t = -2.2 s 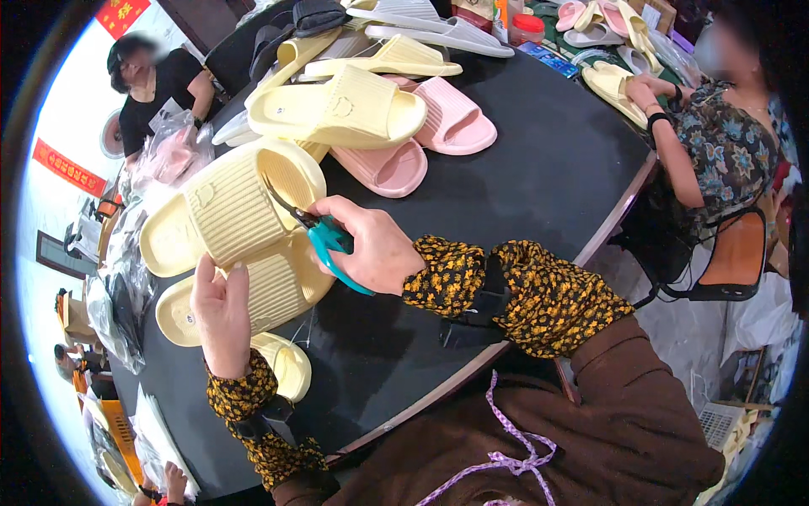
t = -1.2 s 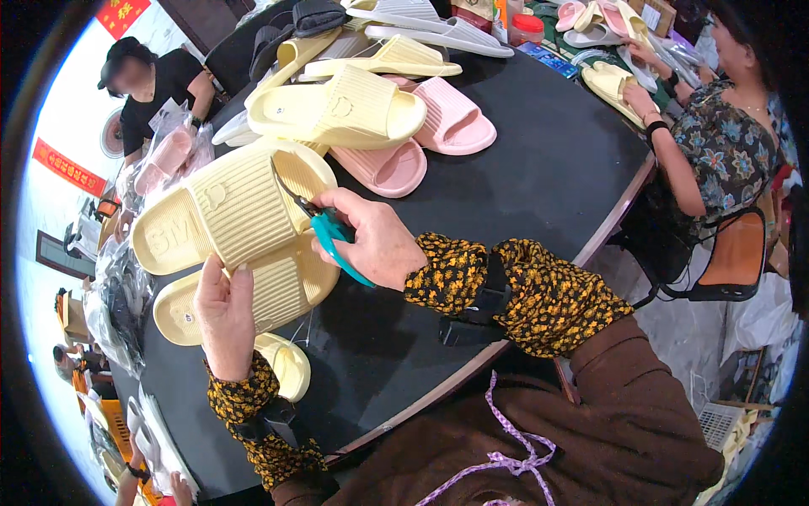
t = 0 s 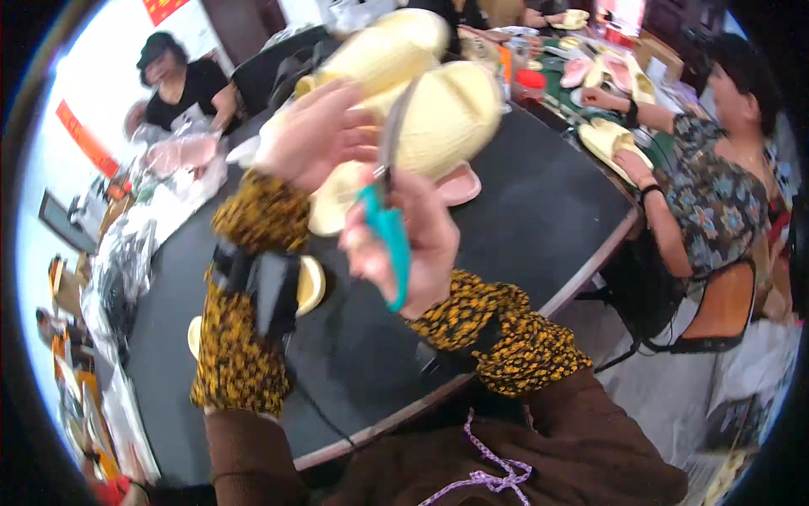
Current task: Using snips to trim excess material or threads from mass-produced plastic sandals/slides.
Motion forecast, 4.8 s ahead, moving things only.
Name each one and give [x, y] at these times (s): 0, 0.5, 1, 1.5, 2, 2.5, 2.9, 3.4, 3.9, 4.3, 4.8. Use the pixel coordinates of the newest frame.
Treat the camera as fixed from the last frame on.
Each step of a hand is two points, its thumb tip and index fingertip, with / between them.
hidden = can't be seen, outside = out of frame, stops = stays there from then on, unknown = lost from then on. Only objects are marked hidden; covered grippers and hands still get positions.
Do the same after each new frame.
teal-handled snips: [384, 209] [334, 245] [333, 279] [335, 263] [330, 303] [331, 318] [329, 316] [335, 311] [341, 298] stops
pale yellow slide: [375, 58] [441, 158] stops
pale yellow slide: [423, 130] [493, 194] stops
pale yellow slide: [264, 371] [264, 371] [237, 358] [281, 347] stops
thin clear plastic tie: [294, 339] [294, 339] [306, 332] [285, 327] [259, 320] [257, 328] [254, 330] [231, 348] [274, 429] [238, 505] hidden
left hand: [353, 95]/[373, 94] [230, 256]/[236, 259] [321, 348]/[315, 338] [274, 289]/[279, 284] [245, 281]/[254, 281] [246, 285]/[254, 287] [247, 289]/[254, 291] [253, 287]/[259, 288] [239, 419]/[244, 416] [223, 501]/[224, 500] [192, 480]/[186, 472]
right hand: [351, 236]/[366, 163] [327, 261]/[324, 214] [321, 296]/[313, 268] [327, 283]/[319, 256] [327, 318]/[316, 311] [328, 325]/[315, 324] [326, 320]/[314, 323] [328, 314]/[320, 316] [332, 301]/[326, 299] [326, 298]/[320, 300] [331, 310]/[322, 307]

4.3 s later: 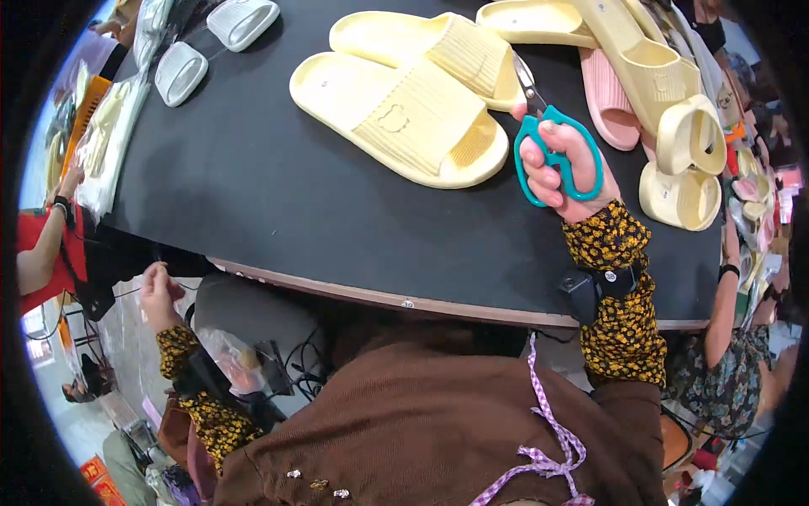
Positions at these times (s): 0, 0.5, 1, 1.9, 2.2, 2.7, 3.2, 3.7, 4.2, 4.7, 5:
teal-handled snips: [546, 133] [544, 137] [539, 130] [530, 131] [531, 130] [535, 125] [534, 125] [534, 126] [549, 116] stops
pale yellow slide: [401, 119] [401, 119] [405, 122] [482, 32] [485, 44] [484, 44] [488, 45] [491, 57] [486, 69] [481, 82] [482, 86]
pale yellow slide: [436, 53] [436, 53] [439, 55] outside outside outside outside outside outside [484, 5] [489, 8]
left hand: [159, 264]/[161, 263] [139, 226]/[138, 213] [424, 67]/[429, 64] [445, 2]/outside [456, 19]/outside [460, 26]/outside [464, 30]/outside [472, 45]/outside [471, 53]/outside [477, 75]/[485, 24] [477, 78]/[489, 27]
right hand: [543, 121]/[515, 115] [536, 136]/[516, 123] [525, 132]/[506, 120] [521, 144]/[533, 107] [522, 141]/[533, 108] [525, 136]/[535, 108] [527, 135]/[542, 105] [526, 136]/[537, 104] [536, 130]/[556, 94] stops

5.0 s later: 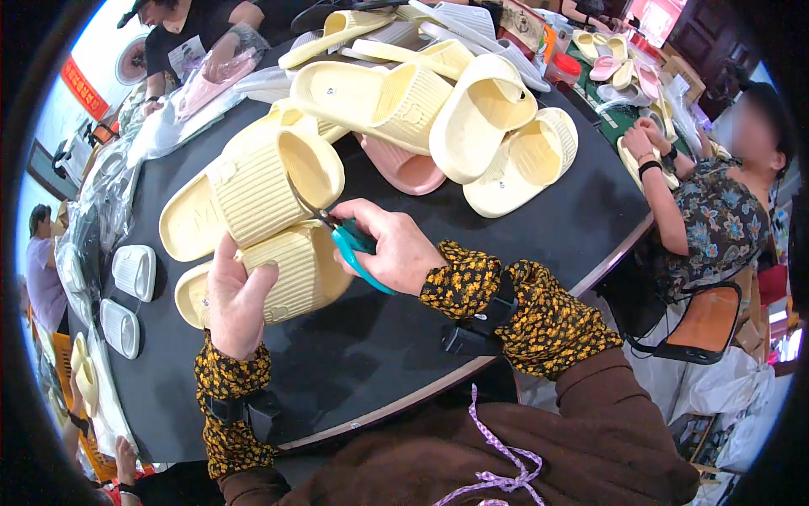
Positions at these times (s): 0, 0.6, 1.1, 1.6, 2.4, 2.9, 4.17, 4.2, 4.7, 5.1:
teal-handled snips: [345, 235] [349, 231] [350, 223] [360, 197] [370, 186] [433, 161] [378, 199] [379, 198] [425, 141] [372, 210]
pale yellow slide: [276, 275] [280, 276] [280, 276] [295, 281] [294, 393] [262, 396] [306, 390] [304, 390] [226, 233] [330, 89]
pale yellow slide: [250, 194] [258, 196] [257, 199] [268, 192] [287, 240] [343, 254] [338, 289] [339, 288] [349, 70] [433, 5]
left hand: [270, 268]/[257, 215] [277, 271]/[265, 215] [276, 274]/[267, 220] [258, 276]/[254, 226] [231, 363]/[241, 337] [268, 399]/[287, 383] [265, 399]/[243, 349] [265, 397]/[247, 349] [166, 251]/[184, 223] [266, 57]/[247, 57]
right hand: [339, 255]/[336, 216] [340, 247]/[341, 211] [341, 242]/[345, 205] [342, 214]/[355, 174] [353, 202]/[353, 151] [427, 188]/[400, 147] [370, 231]/[350, 200] [372, 230]/[352, 200] [409, 135]/[394, 121] [359, 219]/[347, 195]

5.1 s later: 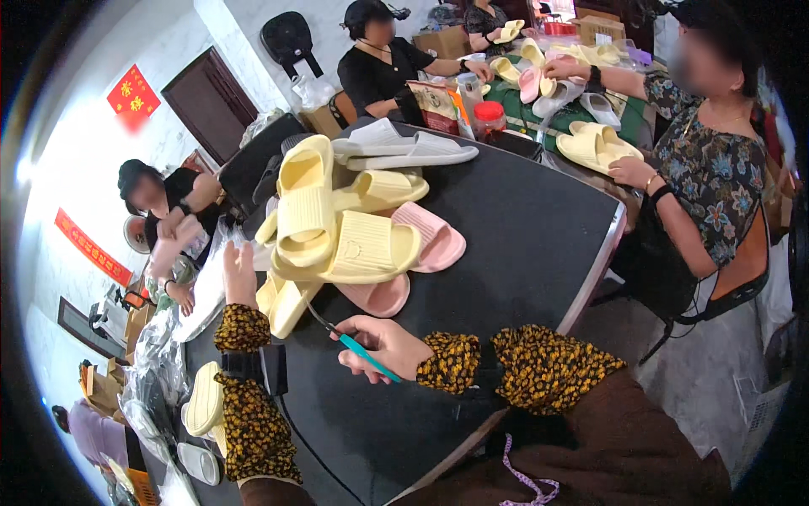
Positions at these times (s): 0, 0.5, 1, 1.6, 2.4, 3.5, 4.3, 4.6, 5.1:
teal-handled snips: [353, 345] [356, 328] [368, 304] [375, 311] [376, 313] [343, 427] [340, 408] [341, 404] [339, 393]
pale yellow slide: [298, 257] [340, 187] stops
pale yellow slide: [305, 196] [465, 234] stops
pale yellow slide: [202, 397] [202, 397] [202, 397] [202, 397] [247, 405] [258, 409] stops
pale yellow slide: [219, 430] [219, 430] [219, 430] [219, 430] [303, 432] [303, 442] stops
pale yellow slide: [356, 248] [356, 248] [399, 187] [374, 212] stops
thin clear plastic tie: hidden hidden hidden hidden [282, 365] [311, 460] [355, 501] outside hidden
left hand: [244, 243]/[232, 242] [289, 241]/[293, 245] [367, 212]/[375, 217] [205, 370]/[195, 358] [328, 364]/[324, 345] [282, 458]/[286, 450] outside outside outside
right hand: [341, 358]/[334, 339] [342, 338]/[337, 318] [352, 319]/[349, 290] [362, 316]/[356, 301] [365, 321]/[358, 306] [348, 450]/[330, 430] [334, 423]/[327, 410] [335, 422]/[330, 403] [338, 408]/[328, 396]

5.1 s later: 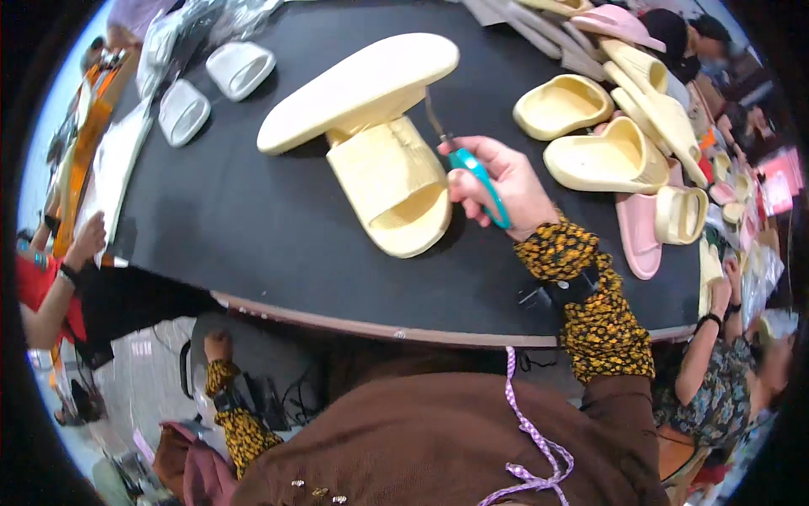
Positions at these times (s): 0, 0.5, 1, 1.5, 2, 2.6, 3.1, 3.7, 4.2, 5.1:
teal-handled snips: [466, 163] [466, 153] [508, 137] [501, 141] [489, 150] [480, 152] [480, 152] [461, 175] [464, 175] [473, 160]
pale yellow slide: [358, 92] [358, 92] [325, 56] [258, 159] [298, 192] [322, 214] [412, 113] [425, 105] [434, 114] [443, 141]
pale yellow slide: [389, 181] [389, 181] [389, 181] [389, 181] [389, 181] [389, 181] [397, 41] [413, 25] [423, 33] [448, 56]
left hand: [224, 330]/[221, 332] [218, 202]/[203, 162] [246, 111]/[244, 90] [155, 165]/[179, 146] [250, 128]/[263, 99] [311, 190]/[321, 155] [352, 90]/[353, 65] [344, 103]/[327, 61] [349, 117]/[332, 68] [377, 144]/[371, 92]
right hand: [454, 174]/[444, 153] [453, 165]/[442, 138] [495, 146]/[485, 125] [490, 146]/[478, 128] [477, 157]/[467, 141] [470, 160]/[462, 143] [464, 168]/[471, 131] [453, 189]/[455, 158] [459, 184]/[460, 153] [465, 178]/[478, 141]

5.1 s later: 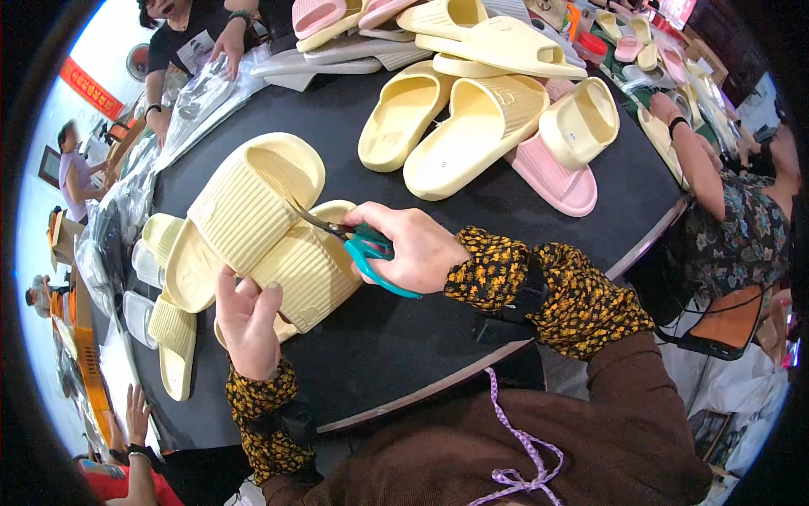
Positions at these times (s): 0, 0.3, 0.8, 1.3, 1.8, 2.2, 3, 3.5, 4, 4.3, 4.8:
teal-handled snips: [358, 242] [361, 240] [359, 233] [365, 219] [404, 175] [415, 150] [446, 124] [384, 189] [428, 128] [411, 136] [418, 134]
pale yellow slide: [301, 272] [302, 273] [305, 276] [313, 276] [308, 282] [329, 308] [279, 325] [284, 311] [309, 245] [330, 183] [394, 107]
pale yellow slide: [241, 215] [247, 212] [253, 206] [263, 199] [249, 209] [284, 221] [340, 234] [340, 258] [333, 170] [380, 96] [442, 30]
left hand: [273, 290]/[244, 247] [278, 290]/[246, 247] [284, 292]/[253, 245] [291, 291]/[263, 244] [291, 285]/[270, 238] [309, 299]/[305, 246] [281, 353]/[289, 336] [284, 367]/[244, 305] [270, 311]/[256, 254] [300, 222]/[302, 187] [348, 145]/[350, 117]
right hand: [360, 264]/[353, 219] [356, 265]/[348, 219] [355, 258]/[345, 213] [359, 241]/[353, 201] [386, 193]/[388, 149] [393, 167]/[397, 129] [429, 139]/[419, 106] [382, 210]/[370, 172] [411, 132]/[403, 106] [395, 150]/[390, 117] [399, 148]/[396, 111]

